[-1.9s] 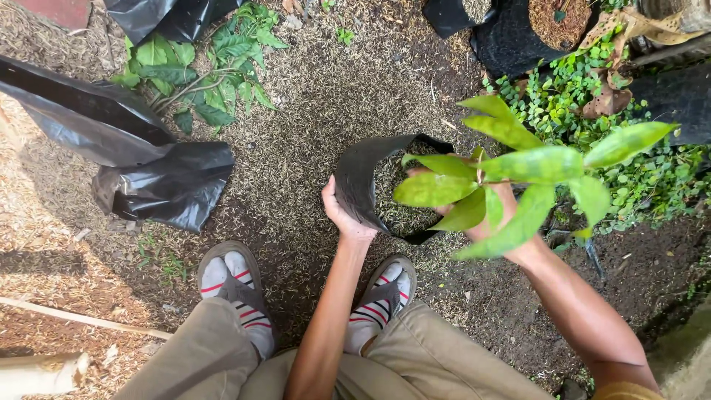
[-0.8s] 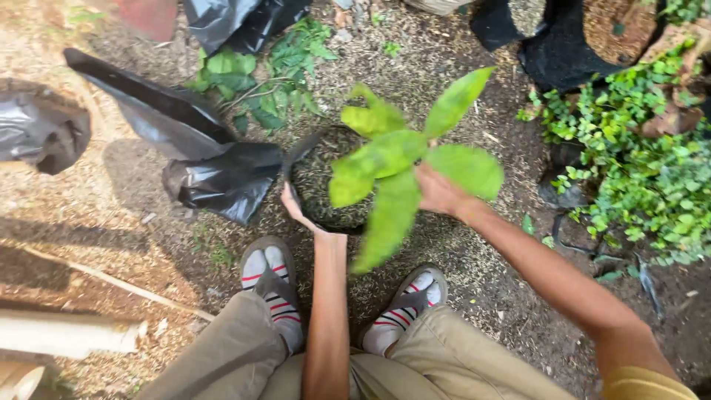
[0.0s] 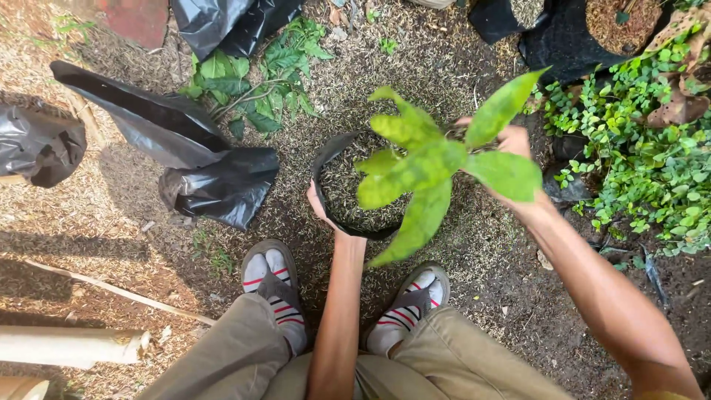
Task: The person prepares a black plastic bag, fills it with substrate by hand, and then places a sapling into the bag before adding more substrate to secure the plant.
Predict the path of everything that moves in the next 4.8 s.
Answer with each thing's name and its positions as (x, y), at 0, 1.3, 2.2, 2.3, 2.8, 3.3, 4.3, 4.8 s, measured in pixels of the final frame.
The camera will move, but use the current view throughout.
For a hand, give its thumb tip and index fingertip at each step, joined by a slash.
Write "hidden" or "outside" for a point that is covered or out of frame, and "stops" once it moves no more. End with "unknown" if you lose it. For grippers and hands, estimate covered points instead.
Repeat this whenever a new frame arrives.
black plastic bag with sapling: (372, 184) (429, 171) (448, 173) (444, 170) (449, 179) (447, 185) (466, 191) (473, 197)
left hand: (313, 178)/(338, 157) (362, 162)/(383, 133) (373, 170)/(399, 149) (375, 169)/(399, 147) (374, 171)/(401, 153) (376, 170)/(394, 149) (396, 175)/(421, 162) (395, 177)/(416, 164)
right hand: (453, 160)/(451, 134) (473, 198)/(472, 161) (453, 229)/(463, 188) (465, 230)/(462, 197) (521, 166)/(516, 142) (459, 242)/(475, 196) (483, 225)/(491, 192) (509, 218)/(534, 183)

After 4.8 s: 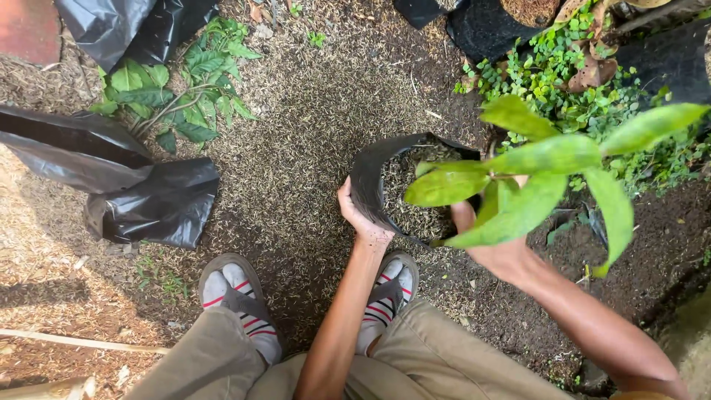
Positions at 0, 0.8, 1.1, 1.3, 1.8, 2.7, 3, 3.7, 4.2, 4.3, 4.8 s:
black plastic bag with sapling: (419, 189) (413, 185) (413, 187) (405, 187) (407, 185) (411, 193) (413, 190) (410, 189) (404, 189) (402, 196) (367, 197)
left hand: (343, 179)/(363, 163) (341, 180)/(364, 160) (341, 179)/(364, 160) (333, 176)/(351, 157) (338, 178)/(359, 161) (345, 180)/(367, 163) (342, 178)/(363, 161) (337, 183)/(358, 167) (333, 190)/(352, 173) (330, 191)/(349, 174) (300, 207)/(311, 177)
right hand: (450, 207)/(468, 168) (448, 249)/(424, 207) (435, 215)/(421, 175) (436, 241)/(422, 190) (428, 282)/(403, 209) (427, 208)/(426, 189) (456, 212)/(460, 170) (437, 225)/(433, 182) (407, 297)/(394, 225) (398, 300)/(381, 229) (438, 269)/(426, 225)

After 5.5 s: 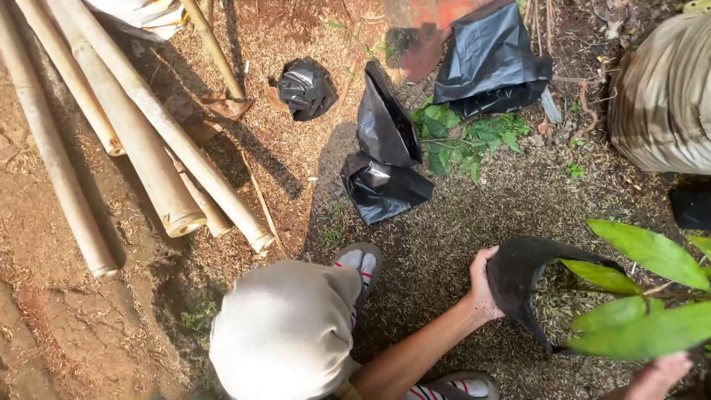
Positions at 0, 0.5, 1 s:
black plastic bag with sapling: (561, 294) (528, 269) (514, 264)
left hand: (496, 247)/(526, 256) (473, 228)/(505, 225) (471, 221)/(487, 215)
right hand: (564, 352)/(581, 312) (519, 330)/(550, 303) (530, 318)/(549, 320)

